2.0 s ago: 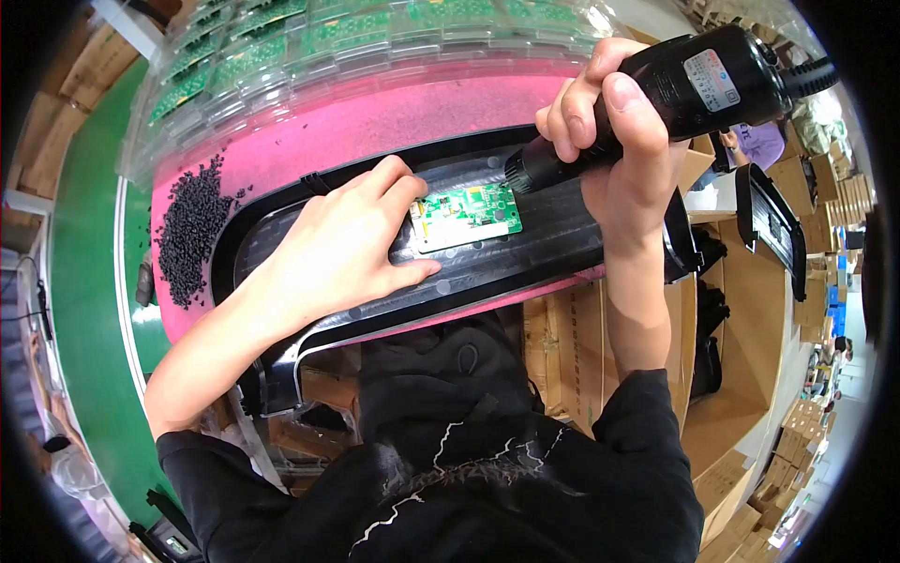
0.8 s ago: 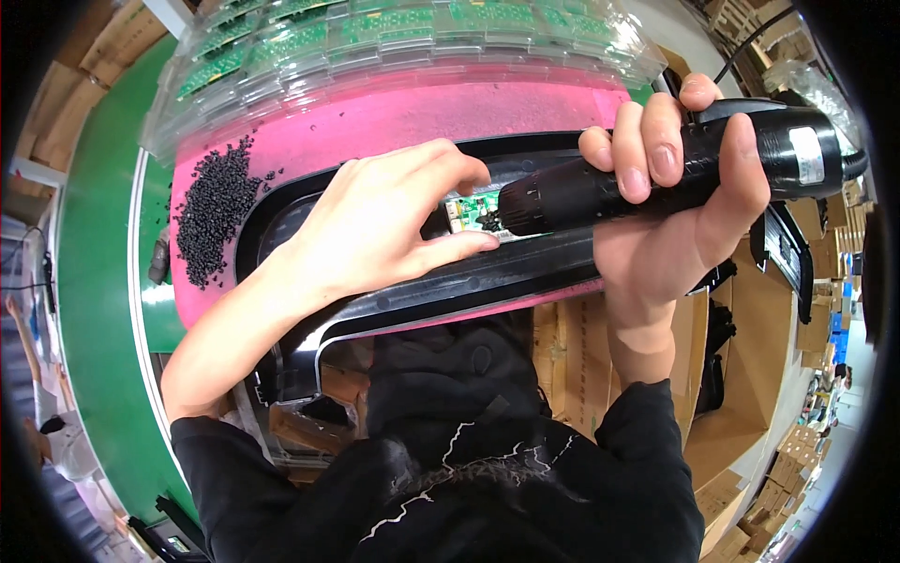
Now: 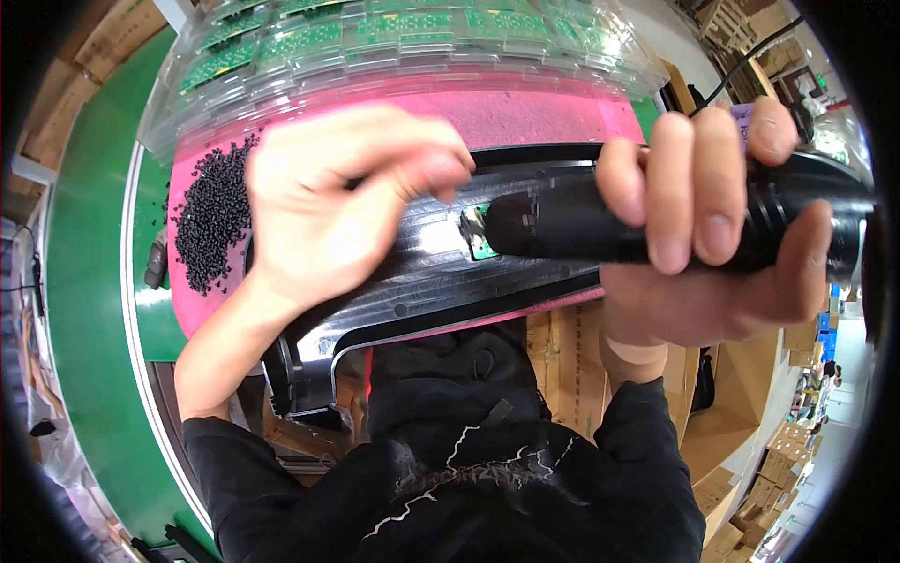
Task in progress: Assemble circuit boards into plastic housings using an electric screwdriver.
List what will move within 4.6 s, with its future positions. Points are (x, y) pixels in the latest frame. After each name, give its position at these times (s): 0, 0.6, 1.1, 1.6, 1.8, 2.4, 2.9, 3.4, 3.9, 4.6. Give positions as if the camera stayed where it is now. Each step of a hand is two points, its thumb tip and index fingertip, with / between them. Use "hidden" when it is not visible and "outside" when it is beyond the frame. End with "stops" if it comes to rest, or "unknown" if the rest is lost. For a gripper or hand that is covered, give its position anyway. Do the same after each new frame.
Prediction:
black electric screwdriver: (675, 218) (676, 251) (667, 253) (667, 204) (661, 146) (623, 94) (657, 221) (656, 261) (655, 197) (656, 238)
left hand: (439, 163)/(446, 154) (451, 243)/(450, 220) (438, 247)/(449, 224) (434, 222)/(439, 207) (429, 192)/(429, 184) (433, 194)/(427, 186) (446, 230)/(439, 209) (452, 264)/(449, 239) (445, 217)/(444, 191) (459, 256)/(445, 227)
right hand: (832, 264)/(782, 149) (844, 319)/(820, 217) (816, 359)/(803, 232) (807, 241)/(714, 100) (626, 112)/(583, 78) (530, 99)/(510, 76) (797, 315)/(745, 182) (803, 370)/(750, 207) (624, 199)/(572, 142) (816, 336)/(762, 180)

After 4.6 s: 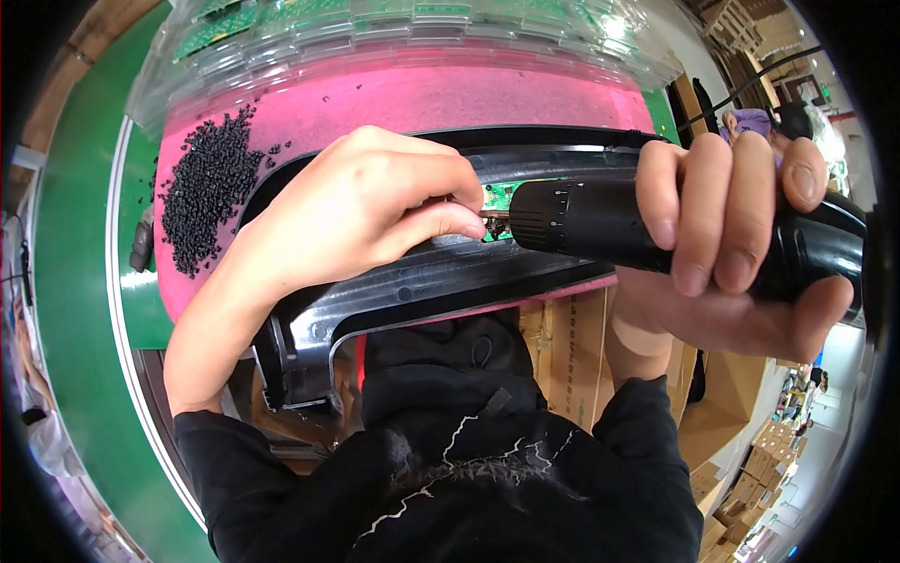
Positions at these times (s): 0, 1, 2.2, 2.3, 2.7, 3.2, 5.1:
black electric screwdriver: (682, 228) (724, 177) (632, 108) stops
black plastic housing: (464, 248) (464, 248) (226, 39) hidden (63, 321) (111, 463) (111, 463)
black plastic housing: hidden hidden (763, 251) (762, 246) (755, 255) (806, 256) (489, 251)
green circuit board: (502, 203) (502, 203) (172, 149) hidden hidden hidden (111, 479)
left hand: (473, 235)/(459, 204) (440, 246)/(466, 196) (88, 349)/(66, 342) (74, 361)/(62, 342) (73, 385)/(76, 366) (45, 319)/(39, 285) (547, 256)/(572, 169)
right hand: (839, 336)/(806, 182) (729, 163)/(691, 125) (804, 254)/(818, 247) (791, 279)/(803, 264) (768, 298)/(775, 287) (779, 292)/(796, 283) (657, 241)/(709, 195)

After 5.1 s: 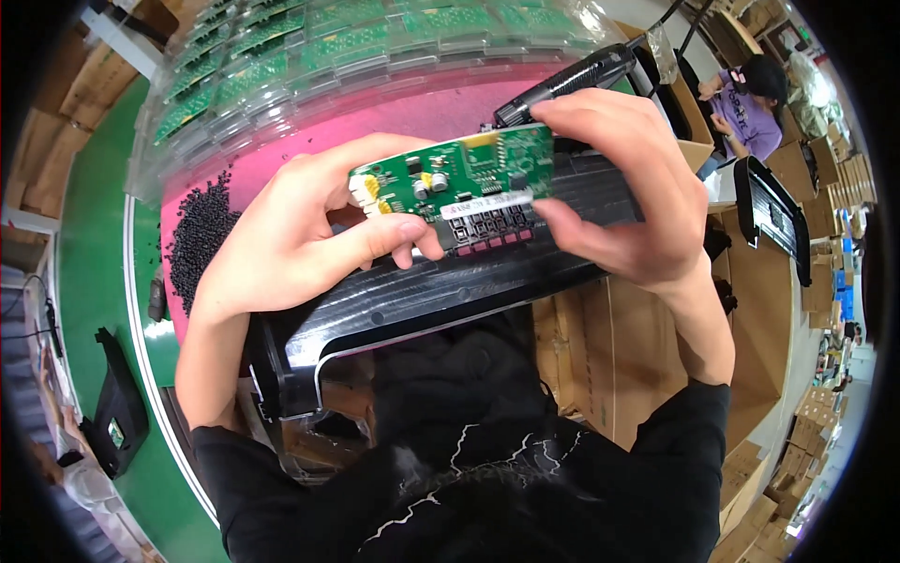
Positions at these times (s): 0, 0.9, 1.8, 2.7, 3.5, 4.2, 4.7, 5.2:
black electric screwdriver: (565, 84) (565, 84) (565, 84) (557, 40) (566, 145) (582, 67) (579, 67) (552, 89)
green circuit board: (453, 176) (483, 227) (461, 211) (461, 211) (461, 211) (465, 192) (471, 199) (460, 200)
left hand: (416, 220)/(438, 146) (426, 272)/(431, 210) (253, 207)/(250, 191) (287, 160)/(294, 147) (392, 193)/(393, 169) (403, 201)/(417, 179) (367, 214)/(432, 196) (388, 209)/(431, 191)
right hand: (557, 190)/(559, 117) (541, 248)/(531, 193) (638, 97)/(637, 54) outside (839, 273)/(763, 75) (699, 80)/(569, 40) (583, 42)/(545, 57) (750, 122)/(592, 37)

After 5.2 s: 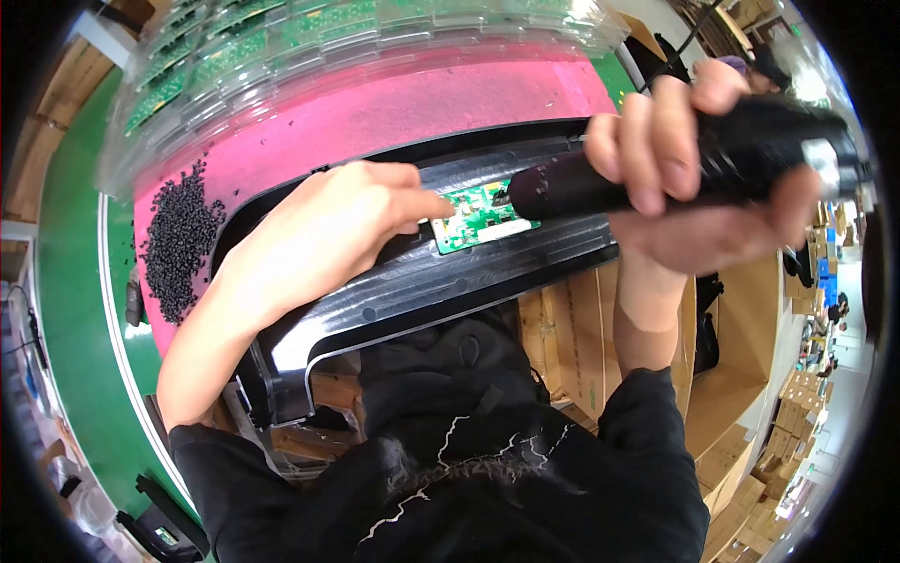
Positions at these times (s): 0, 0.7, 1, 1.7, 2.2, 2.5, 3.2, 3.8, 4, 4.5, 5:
black electric screwdriver: (682, 162) (649, 200) (633, 120) (536, 82) (625, 212) (618, 166) (581, 204) (572, 141) (646, 235) (733, 277) (722, 191)
left hand: (397, 227)/(448, 206) (429, 197)/(446, 174) (396, 146)/(399, 136) (398, 201)/(399, 182) (433, 220)/(427, 199) (426, 190)/(414, 175) (420, 202)/(416, 178) (431, 214)/(416, 204) (421, 234)/(416, 216) (447, 256)/(452, 224) (419, 211)/(431, 177)
right hand: (828, 225)/(717, 93) (832, 342)/(798, 159) (795, 195)/(581, 40) (567, 85)/(423, 66) (853, 342)/(757, 124) (791, 225)/(551, 96) (645, 344)/(471, 168) (550, 250)/(445, 150) (750, 331)/(575, 169) (832, 382)/(804, 248) (772, 214)/(664, 130)

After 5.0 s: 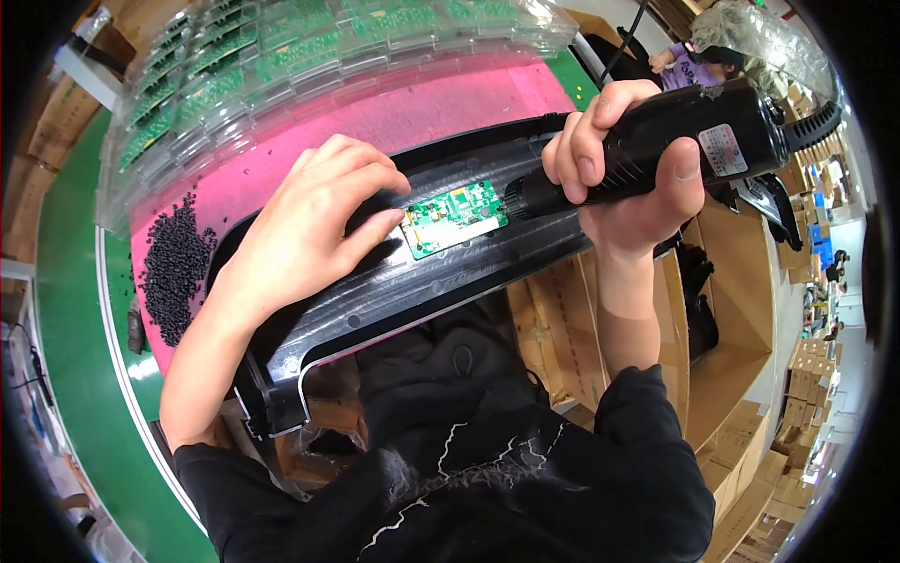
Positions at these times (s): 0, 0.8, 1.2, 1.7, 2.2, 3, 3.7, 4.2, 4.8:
black electric screwdriver: (654, 148) (613, 103) (531, 80) stops
black plastic housing: (443, 251) (435, 241) (432, 231) (408, 262) (40, 366) (90, 436) (111, 488) stops
black plastic housing: hidden (750, 181) (750, 181) (727, 166) (731, 180) (605, 211) (467, 252) (436, 261) (431, 271)
green circuit board: (454, 220) (454, 220) (452, 216) (417, 253) hidden (94, 458) (111, 497) stops
left hand: (387, 219)/(394, 186) (367, 193)/(364, 153) (297, 222)/(290, 191) (220, 323)/(208, 306) (95, 445)/(79, 424) (89, 452)/(96, 463) (378, 227)/(388, 192) (327, 233)/(319, 213) (332, 160)/(346, 102)
right hand: (704, 154)/(589, 105) (652, 51)/(573, 60) (690, 87)/(669, 67) (748, 200)/(755, 169) (736, 220)/(743, 195) (584, 280)/(574, 267) (268, 64)/(258, 41) (239, 84)/(244, 43) (437, 124)/(391, 80)

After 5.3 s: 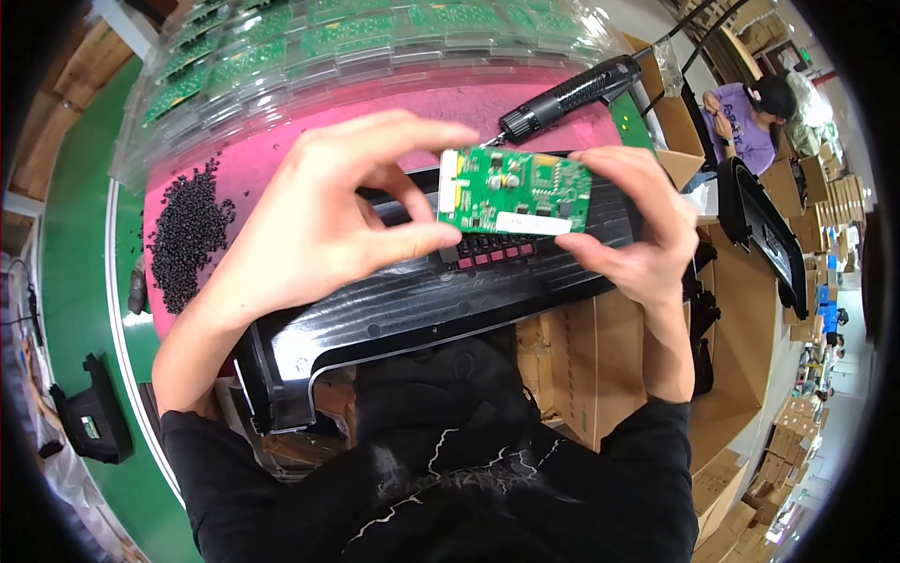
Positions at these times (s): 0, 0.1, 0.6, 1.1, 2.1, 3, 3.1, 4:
black electric screwdriver: (570, 99) (570, 99) (570, 99) (570, 99) (557, 68) (637, 164) (651, 182) (616, 166)
green circuit board: (515, 191) (500, 228) (484, 239) (484, 238) (467, 221) stops
left hand: (438, 242)/(470, 136) (433, 266)/(465, 186) (428, 279)/(436, 216) (445, 269)/(441, 204) (230, 208)/(234, 189) (425, 181)/(434, 154) (422, 165)/(433, 139) (431, 188)/(451, 151)
right hand: (556, 234)/(585, 160) (545, 259)/(555, 192) (531, 263)/(526, 204) (538, 262)/(532, 190) (607, 20)/(642, 11) (846, 222)/(783, 80) (853, 261)/(811, 120) (815, 297)/(737, 66)

